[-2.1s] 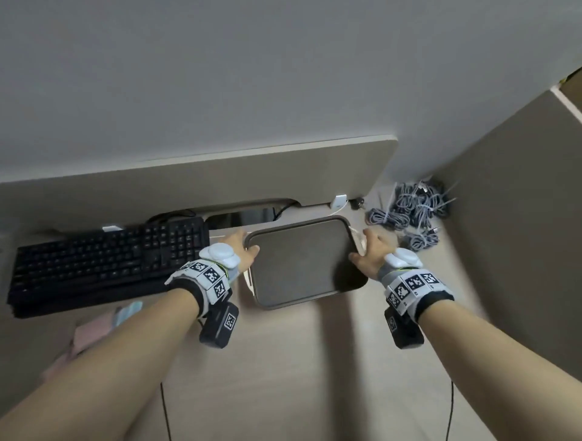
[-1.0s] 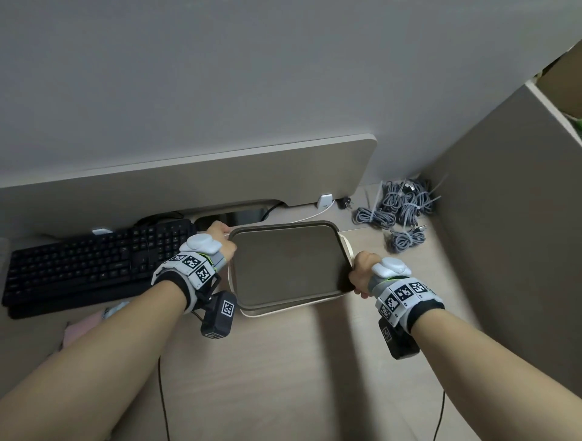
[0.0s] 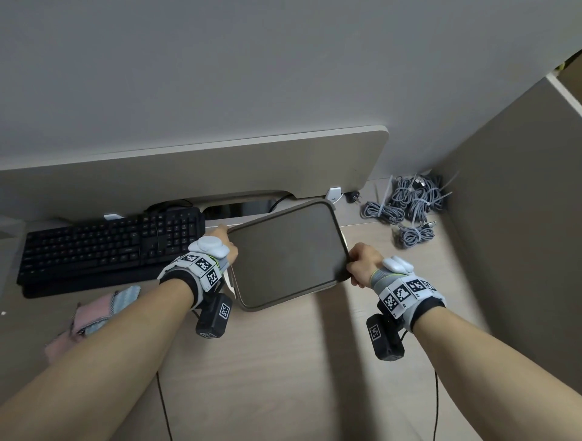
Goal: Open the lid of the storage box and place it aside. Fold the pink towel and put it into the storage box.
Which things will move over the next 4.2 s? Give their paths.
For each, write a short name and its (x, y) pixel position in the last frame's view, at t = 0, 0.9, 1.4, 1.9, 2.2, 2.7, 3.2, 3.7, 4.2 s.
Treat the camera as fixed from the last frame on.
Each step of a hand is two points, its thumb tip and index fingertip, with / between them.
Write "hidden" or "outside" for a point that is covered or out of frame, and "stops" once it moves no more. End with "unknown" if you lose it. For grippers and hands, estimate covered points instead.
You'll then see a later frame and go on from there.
dark translucent box lid: (287, 255) (371, 299) (379, 324) (421, 299) stops
light pink towel: hidden hidden hidden (73, 368) (73, 368) (93, 379) (81, 384) (90, 397) (129, 370)
left hand: (228, 243)/(227, 232) (354, 269)/(347, 269) (355, 305)/(355, 295) (226, 334)/(234, 334) (122, 371)/(134, 363) (54, 413)/(69, 376) (53, 411)/(71, 372) (51, 395)/(63, 368) (56, 382)/(49, 379)
right hand: (354, 270)/(347, 265) (443, 250)/(448, 247) (401, 284)/(405, 287) (294, 289)/(307, 305) (199, 321)/(209, 334) (88, 392)/(106, 377) (81, 400)/(92, 389) (68, 378)/(61, 378) (128, 340)/(119, 347)

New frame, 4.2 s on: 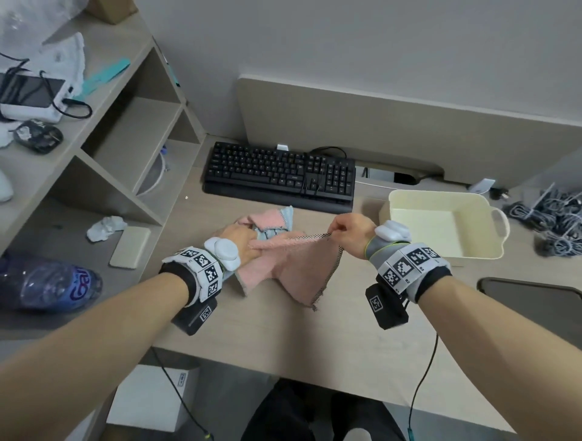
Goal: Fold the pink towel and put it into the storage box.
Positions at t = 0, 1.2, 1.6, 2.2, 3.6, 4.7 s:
light pink towel: (305, 266) (364, 314) (360, 313) (347, 311) (341, 314) (337, 268)
left hand: (263, 251)/(253, 249) (349, 337)/(327, 329) (325, 306)/(314, 304) (306, 317)/(301, 292) (338, 295)/(337, 290) (328, 271)/(323, 266)
right hand: (334, 235)/(327, 239) (399, 317)/(401, 312) (401, 285)/(396, 283) (380, 291)/(385, 285) (350, 300)/(336, 302) (352, 273)/(355, 264)

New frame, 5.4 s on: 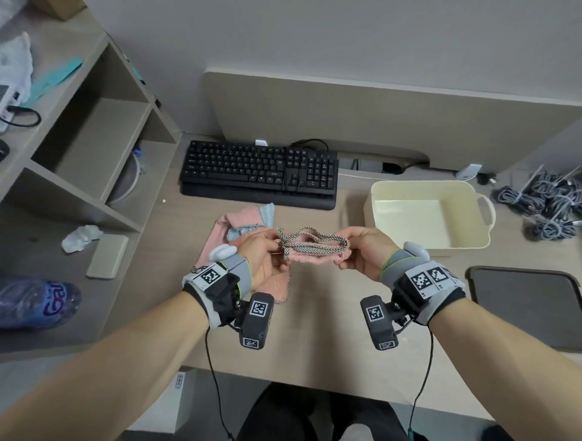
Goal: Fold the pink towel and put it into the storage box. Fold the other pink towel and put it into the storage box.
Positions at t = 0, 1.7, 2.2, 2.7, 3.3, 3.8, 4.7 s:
light pink towel: (315, 246) (393, 209) (387, 208) (393, 207) stops
salmon pink fluffy towel: (275, 284) (275, 284) (275, 284) (275, 284) (263, 248) (252, 257) (267, 268)
left hand: (278, 248)/(287, 234) (349, 214)/(351, 212) (339, 224)/(341, 220) (324, 233)/(326, 232) (248, 264)/(250, 251) (246, 274)/(249, 259) (264, 281)/(269, 269)
right hand: (343, 249)/(333, 246) (408, 206)/(407, 207) (397, 206)/(403, 208) (387, 189)/(410, 210) (284, 252)/(291, 253) (270, 249)/(279, 244) (278, 247)/(283, 241)

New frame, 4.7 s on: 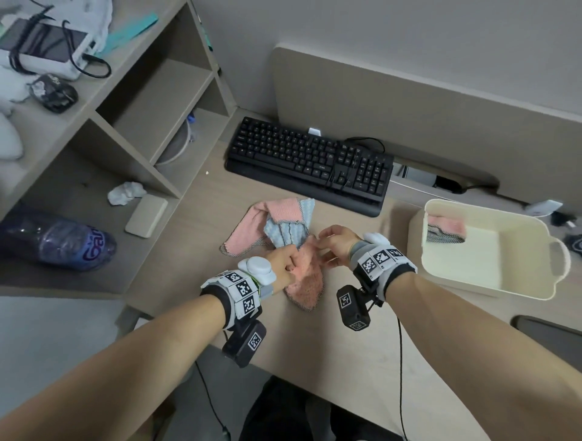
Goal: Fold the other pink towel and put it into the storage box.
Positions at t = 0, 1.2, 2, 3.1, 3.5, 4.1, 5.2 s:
salmon pink fluffy towel: (306, 273) (363, 268) (409, 317) (413, 355) (411, 345) (416, 344) (412, 337)
left hand: (291, 278)/(299, 267) (332, 289)/(312, 277) (383, 297)/(360, 297) (370, 331)/(367, 328) (379, 302)/(380, 296) (384, 311)/(386, 307) (382, 340)/(387, 319)
right hand: (312, 246)/(319, 241) (374, 233)/(371, 238) (460, 309)/(459, 313) (449, 378)/(440, 363) (454, 358)/(448, 358) (450, 346)/(451, 357) (434, 342)/(440, 340)

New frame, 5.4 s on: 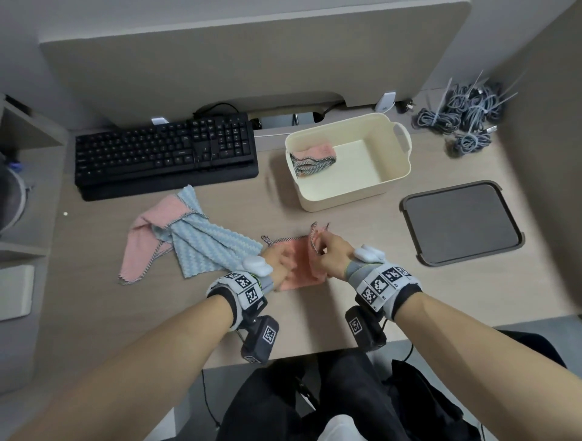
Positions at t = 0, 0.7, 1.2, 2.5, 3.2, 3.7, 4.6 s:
salmon pink fluffy towel: (302, 260) (294, 265) (297, 260) (310, 180) (352, 156) (355, 143) (356, 142)
left hand: (290, 264)/(296, 252) (277, 269)/(272, 272) (295, 252)/(276, 256) (273, 190)/(281, 177) (346, 157)/(354, 149) (351, 148)/(358, 147) (353, 148)/(355, 147)
right hand: (311, 260)/(316, 254) (308, 259)/(314, 252) (304, 257)/(309, 258) (336, 180)/(319, 169) (373, 145)/(374, 133) (371, 132)/(369, 134) (373, 135)/(372, 139)

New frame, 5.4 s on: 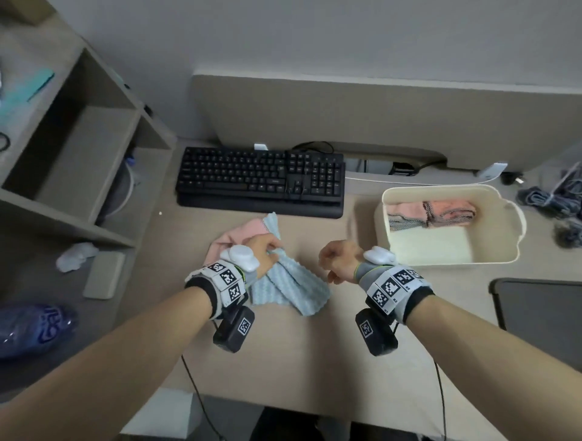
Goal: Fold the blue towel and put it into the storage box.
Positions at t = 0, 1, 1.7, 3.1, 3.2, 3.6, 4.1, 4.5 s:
blue striped towel: (286, 277) (306, 272) (303, 256) (307, 315) (307, 310) (309, 306) (308, 305) (306, 308)
left hand: (274, 254)/(281, 247) (258, 247)/(258, 217) (235, 237)/(238, 241) (254, 312)/(252, 300) (255, 302)/(255, 290) (260, 291)/(258, 285) (262, 320)/(254, 324) (245, 331)/(244, 328)
right hand: (324, 264)/(319, 265) (309, 252)/(304, 259) (347, 233)/(353, 235) (363, 306)/(365, 315) (357, 292)/(365, 300) (352, 276)/(354, 276) (352, 304)/(359, 304) (363, 318)/(359, 314)

